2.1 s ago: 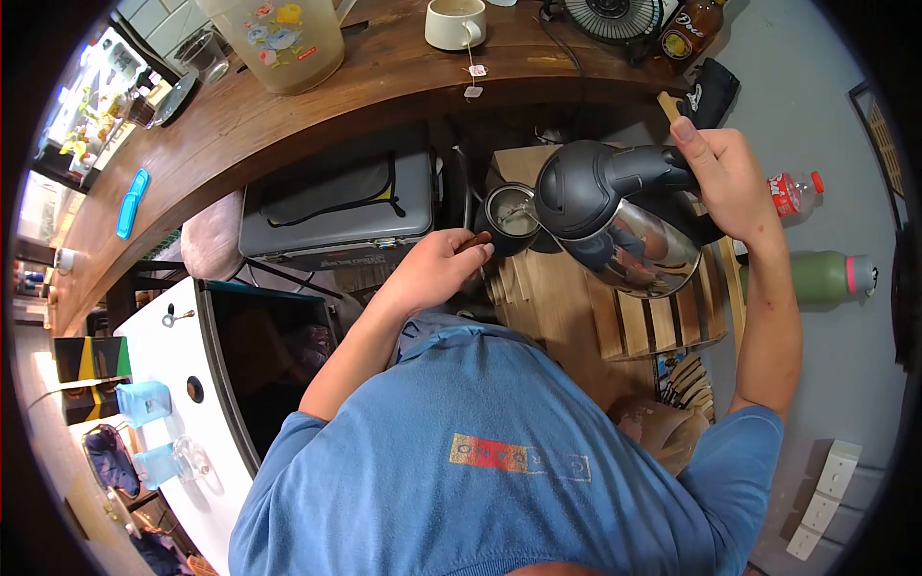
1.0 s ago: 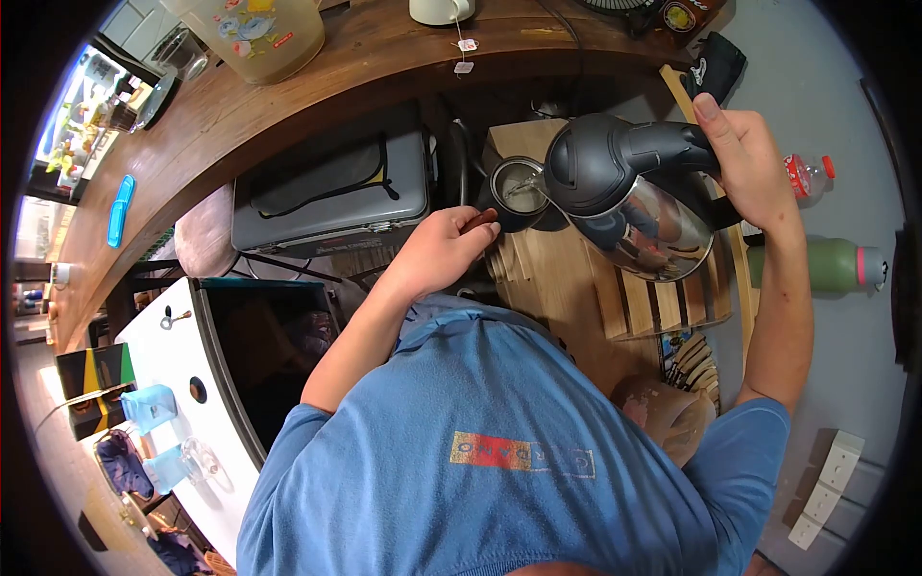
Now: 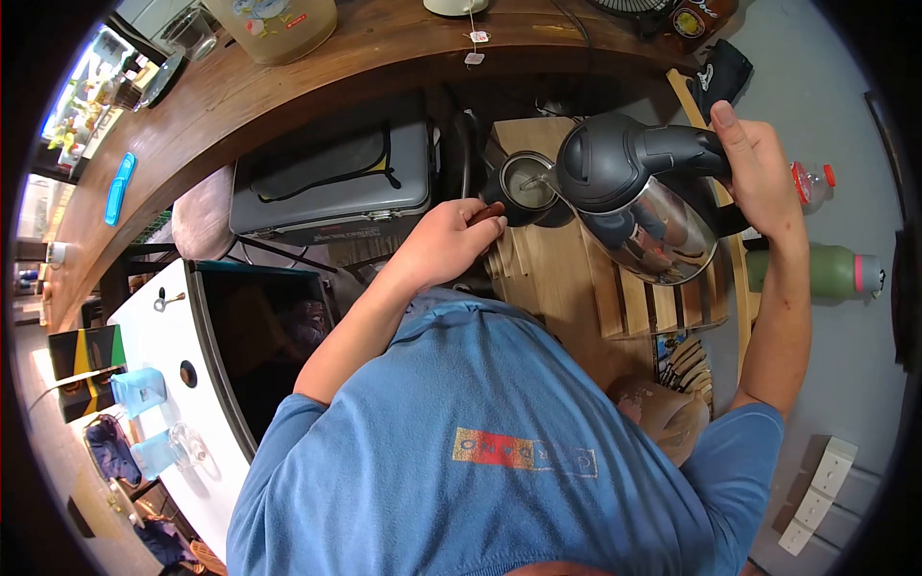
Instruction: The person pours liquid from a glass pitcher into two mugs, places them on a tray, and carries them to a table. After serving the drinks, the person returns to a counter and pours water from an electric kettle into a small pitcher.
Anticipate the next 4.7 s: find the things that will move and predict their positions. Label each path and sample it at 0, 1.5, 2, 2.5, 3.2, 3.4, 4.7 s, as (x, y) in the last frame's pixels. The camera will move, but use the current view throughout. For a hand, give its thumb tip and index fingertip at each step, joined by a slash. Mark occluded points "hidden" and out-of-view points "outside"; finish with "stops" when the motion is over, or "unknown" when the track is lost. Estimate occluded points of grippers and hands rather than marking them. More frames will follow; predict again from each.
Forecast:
black and steel electric kettle: (635, 199) (629, 203) (631, 206) (630, 204) (621, 208) (615, 213) (620, 219)
small black pitcher with wooden handle: (527, 186) (520, 190) (522, 193) (517, 193) (502, 195) (494, 197) (508, 196)
left hand: (499, 219)/(496, 221) (494, 223)/(489, 224) (495, 226)/(490, 231) (492, 225)/(487, 224) (479, 228)/(476, 225) (471, 233)/(466, 234) (479, 230)/(478, 225)
right hand: (714, 100)/(725, 172) (705, 96)/(718, 172) (710, 106)/(713, 177) (703, 104)/(723, 174) (692, 98)/(718, 169) (688, 98)/(717, 170) (701, 111)/(719, 189)

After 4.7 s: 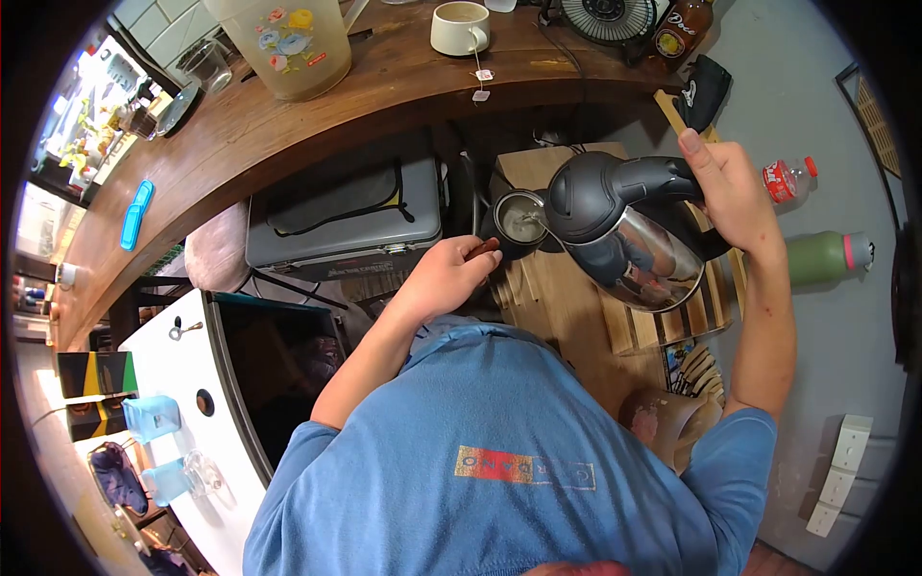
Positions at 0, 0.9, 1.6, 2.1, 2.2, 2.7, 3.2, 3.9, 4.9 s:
black and steel electric kettle: (622, 230) (640, 225) (646, 214) (648, 209) (650, 209) (642, 208) (620, 211) (578, 186) (566, 200)
small black pitcher with wooden handle: (520, 222) (530, 219) (533, 217) (533, 215) (533, 214) (534, 216) (516, 208) (459, 211) (469, 214)
left hand: (496, 253)/(493, 250) (508, 247)/(499, 265) (511, 245)/(500, 263) (513, 243)/(510, 249) (513, 242)/(510, 249) (512, 244)/(502, 261) (500, 237)/(498, 245) (449, 244)/(446, 254) (456, 246)/(450, 259)
right hand: (682, 128)/(706, 194) (688, 135)/(696, 198) (688, 132)/(703, 196) (687, 135)/(707, 198) (687, 135)/(707, 196) (684, 139)/(704, 197) (713, 164)/(696, 215) (656, 199)/(623, 212) (629, 225)/(601, 232)

